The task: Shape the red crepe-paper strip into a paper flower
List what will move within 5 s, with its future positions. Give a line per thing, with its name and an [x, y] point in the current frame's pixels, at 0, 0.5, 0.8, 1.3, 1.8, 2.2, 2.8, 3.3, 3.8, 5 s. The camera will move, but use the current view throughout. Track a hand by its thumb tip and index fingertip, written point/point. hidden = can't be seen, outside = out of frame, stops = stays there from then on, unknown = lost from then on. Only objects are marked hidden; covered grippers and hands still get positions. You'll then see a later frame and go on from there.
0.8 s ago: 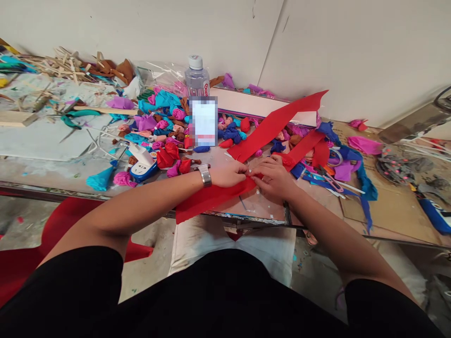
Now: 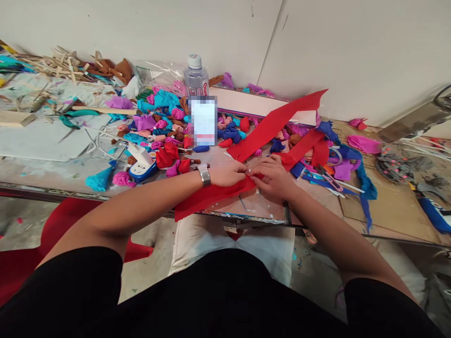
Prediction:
left hand: [242, 177]/[241, 180] [242, 176]/[244, 182] [245, 173]/[245, 180] [249, 172]/[245, 180] stops

